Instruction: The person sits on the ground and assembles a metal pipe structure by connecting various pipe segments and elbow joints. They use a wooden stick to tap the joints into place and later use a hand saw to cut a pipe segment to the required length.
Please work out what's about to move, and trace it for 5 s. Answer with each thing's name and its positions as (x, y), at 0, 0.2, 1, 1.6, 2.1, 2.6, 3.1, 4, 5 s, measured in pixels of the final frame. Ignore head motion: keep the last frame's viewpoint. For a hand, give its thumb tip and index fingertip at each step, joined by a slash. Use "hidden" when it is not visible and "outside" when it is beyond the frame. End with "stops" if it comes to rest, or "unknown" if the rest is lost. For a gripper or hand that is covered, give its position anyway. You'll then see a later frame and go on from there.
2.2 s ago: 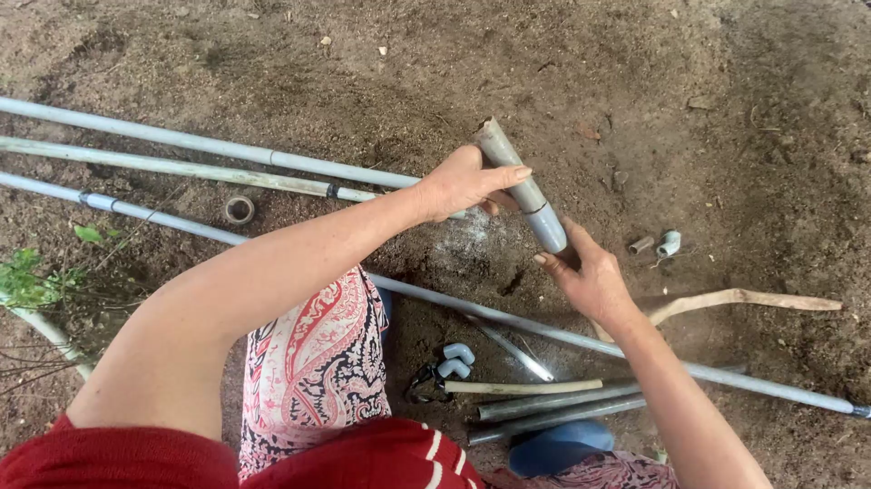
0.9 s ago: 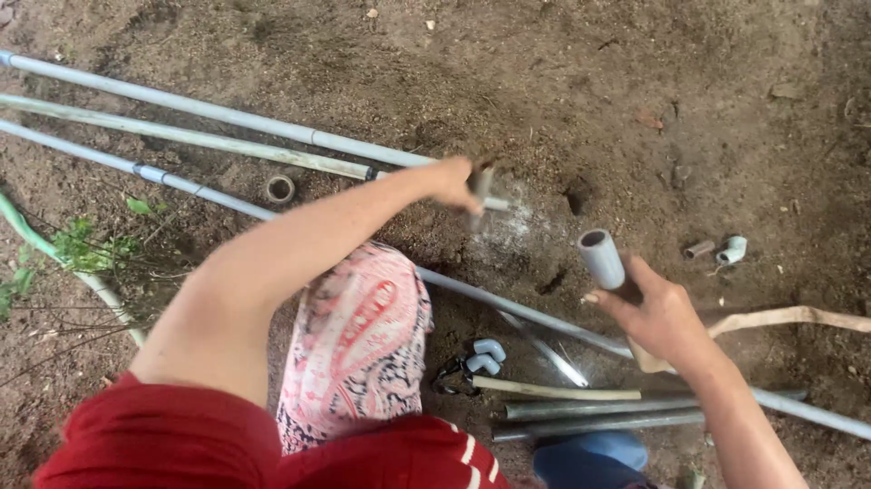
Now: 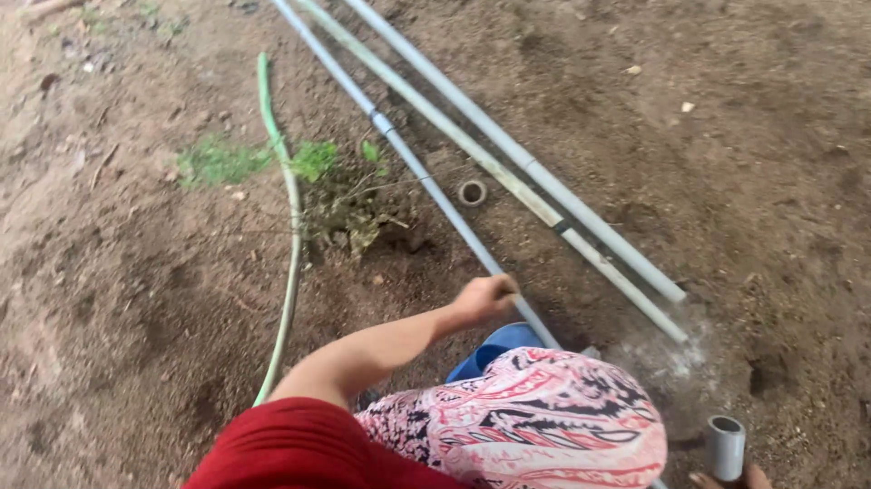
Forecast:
flat beige hose with grey coupling: (725, 446) (729, 443) outside outside outside outside outside outside outside
long stained greenish-white pipe: (470, 147) (470, 147) (470, 147) (458, 124) (513, 146) (487, 154) (508, 182) (549, 162) (566, 175)
left hand: (511, 302)/(514, 297) (433, 303)/(432, 299) (553, 236)/(559, 227) (558, 235)/(565, 211) (560, 212)/(577, 196) (524, 209)/(542, 194) (566, 272)/(575, 266) (622, 287)/(623, 275) (620, 301)/(625, 287)
right hand: (707, 476)/(730, 468) (699, 459)/(718, 447) (698, 479)/(727, 469) (728, 473)/(762, 461) (696, 459)/(725, 443) outside outside outside outside

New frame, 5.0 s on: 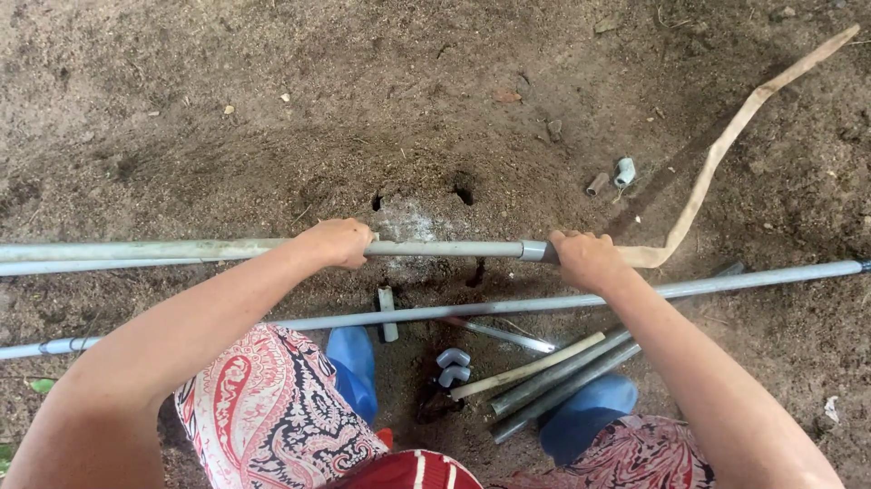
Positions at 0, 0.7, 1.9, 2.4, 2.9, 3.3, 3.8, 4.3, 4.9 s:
flat beige hose with grey coupling: (705, 183) (715, 185) (685, 223) (683, 212) (679, 203) (681, 203) (679, 194) (676, 216) (695, 190)
long stained greenish-white pipe: (218, 250) (216, 245) (220, 227) (204, 228) (192, 248) (189, 243) (187, 267) (198, 257) (204, 273)
left hand: (358, 264)/(355, 252) (357, 260)/(358, 250) (382, 249)/(387, 245) (372, 251)/(375, 244) (374, 255)/(372, 249) (371, 247)/(374, 236) (369, 273)/(368, 251) (394, 263)/(388, 251) (411, 260)/(407, 244)
right hand: (567, 267)/(562, 249) (565, 269)/(567, 253) (528, 274)/(536, 255) (538, 273)/(530, 243) (559, 233)/(566, 233) (561, 232)/(575, 232) (558, 221)/(568, 226) (473, 266)/(470, 218) (515, 241)/(513, 218)

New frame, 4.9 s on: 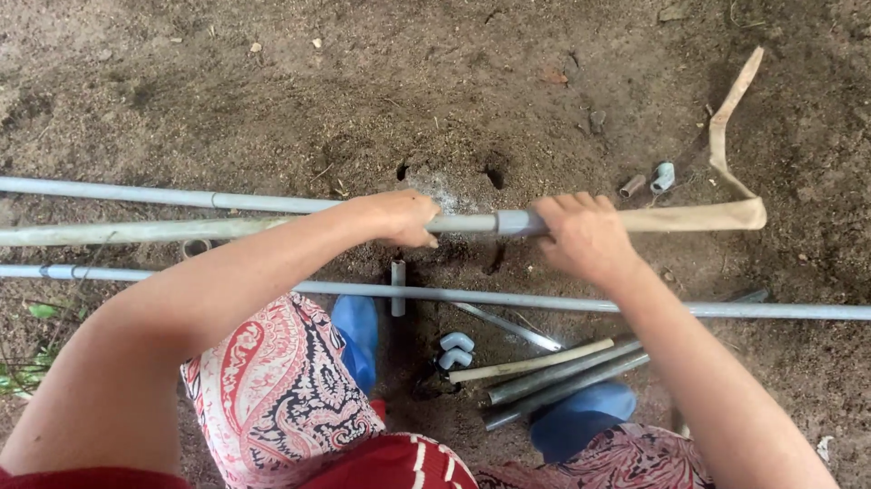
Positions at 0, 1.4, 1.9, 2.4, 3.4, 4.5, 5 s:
flat beige hose with grey coupling: (749, 211) (697, 237) (687, 237) (681, 245) (678, 245) (754, 242) (797, 259)
long stained greenish-white pipe: (218, 230) (198, 237) (196, 236) (191, 234) (180, 233) (213, 167) (246, 164)
left hand: (433, 243)/(430, 225) (470, 263)/(472, 239) (470, 267)/(470, 246) (475, 255)/(476, 232) (459, 290)/(479, 237) (364, 204)/(369, 205) (373, 195)/(370, 191)
right hand: (542, 237)/(545, 212) (531, 248)/(533, 244) (529, 245)/(532, 246) (533, 244)/(538, 241) (531, 257)/(535, 245) (801, 233)/outside (851, 243)/outside

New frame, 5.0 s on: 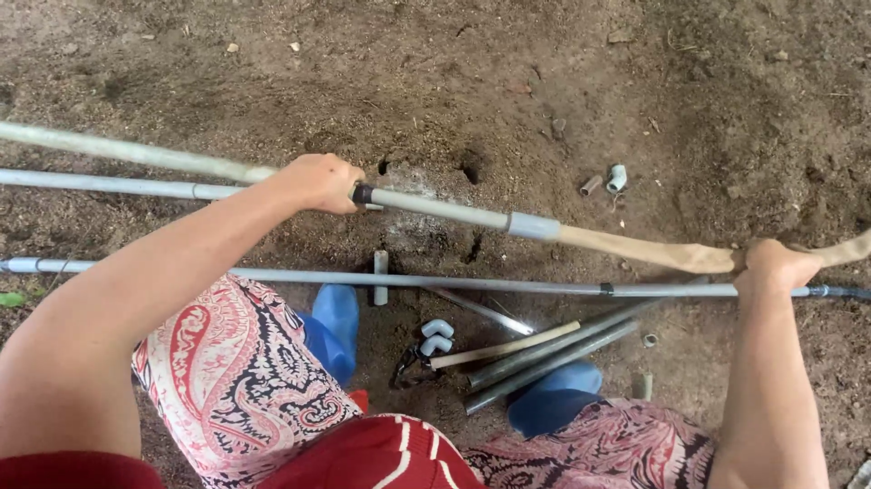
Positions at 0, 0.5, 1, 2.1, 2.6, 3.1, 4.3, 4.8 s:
flat beige hose with grey coupling: (721, 259) (759, 228) (787, 147) (611, 251) (611, 251) hidden (711, 70) outside
long stained greenish-white pipe: (211, 166) (278, 158) (338, 187) (370, 184) (370, 184) (370, 184) (449, 184) (469, 163)
long thick blue-grey pipe: (150, 187) (150, 187) (150, 187) (150, 187) (150, 187) (35, 168) (248, 165) (248, 165)
left hand: (346, 200)/(342, 195) (379, 178)/(385, 178) (486, 198)/(483, 191) (318, 94)/(316, 83) (365, 221)/(363, 222) (360, 229)/(365, 210) (413, 199)/(413, 180) (432, 198)/(432, 175)
right hand: (762, 243)/(783, 244) (816, 203)/(840, 208) (637, 235)/(650, 223) (617, 263)/(623, 252) (562, 299)/(566, 282) unknown

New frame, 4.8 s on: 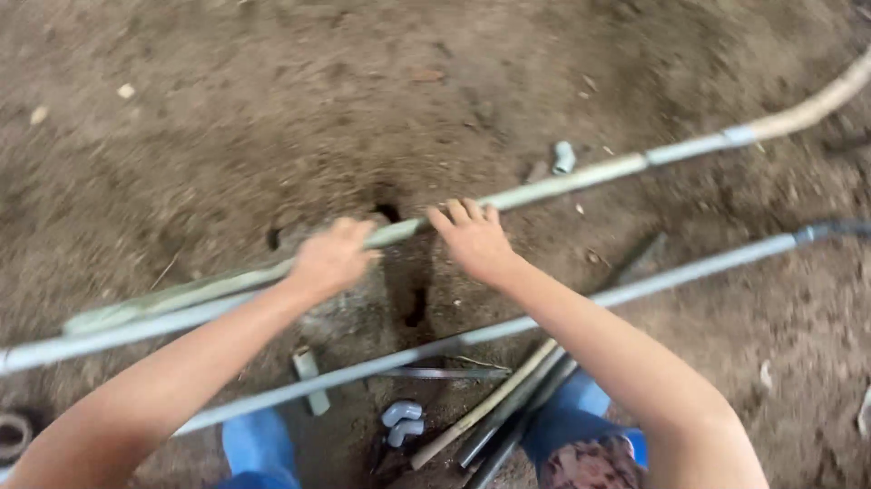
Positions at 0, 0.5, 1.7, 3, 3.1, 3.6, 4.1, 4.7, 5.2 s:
flat beige hose with grey coupling: (814, 109) outside hidden hidden hidden hidden hidden hidden hidden
long stained greenish-white pipe: (415, 227) (396, 220) (505, 223) (468, 260) (474, 262) (468, 259) (423, 285) (416, 278) (432, 279)
long thick blue-grey pipe: (116, 337) (116, 337) (116, 337) outside outside outside outside outside outside
left hand: (376, 256)/(370, 226) (296, 263)/(292, 230) (416, 275)/(412, 236) (207, 319)/(207, 295) (206, 317)/(204, 293) (228, 318)/(228, 289) outside outside (80, 315)/(95, 285)
right hand: (449, 236)/(433, 211) (455, 237)/(448, 203) (456, 237)/(456, 235) (488, 265)/(495, 257) (493, 268)/(500, 261) (490, 268)/(488, 249) (419, 303)/(407, 264) (441, 288)/(425, 260) (431, 292)/(422, 258)

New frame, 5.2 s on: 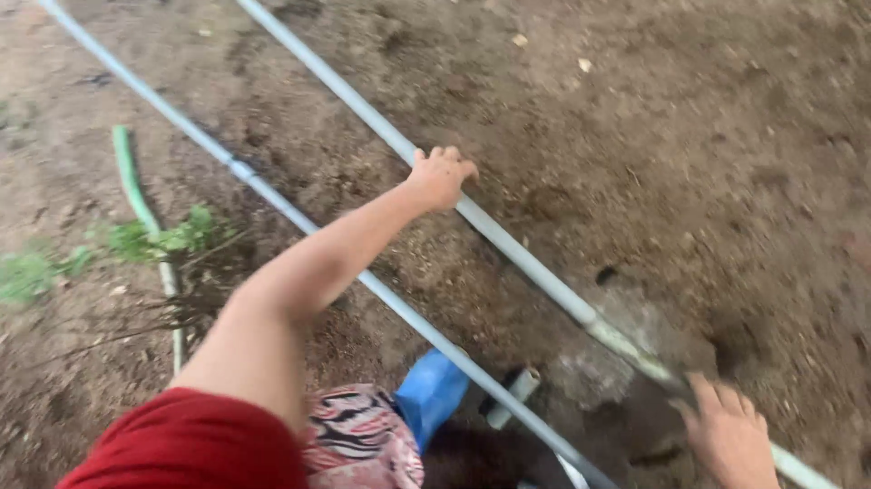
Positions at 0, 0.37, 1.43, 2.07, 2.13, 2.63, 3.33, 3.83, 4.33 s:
short grey pipe piece: (513, 398) (513, 398) (513, 398) (513, 398) (513, 398) (546, 394) (557, 369) (547, 380) hidden
long stained greenish-white pipe: (708, 410) (778, 449) (795, 451) (808, 449) (829, 446) outside stops
long thick blue-grey pipe: (408, 152) (417, 142) (412, 158) (438, 177) (447, 180) (487, 207) stops
left hand: (451, 189)/(471, 178) (513, 276)/(532, 247) (522, 273)/(535, 250) (560, 283)/(554, 278) (562, 306)/(556, 295) (555, 372)/(555, 359) (554, 342)/(548, 334) (543, 352)/(547, 337) (589, 487)/(610, 433)
right hand: (676, 412)/(697, 376) (676, 403)/(688, 372) (686, 396)/(698, 370) (746, 433)/(775, 460) (815, 481)/outside outside outside outside outside

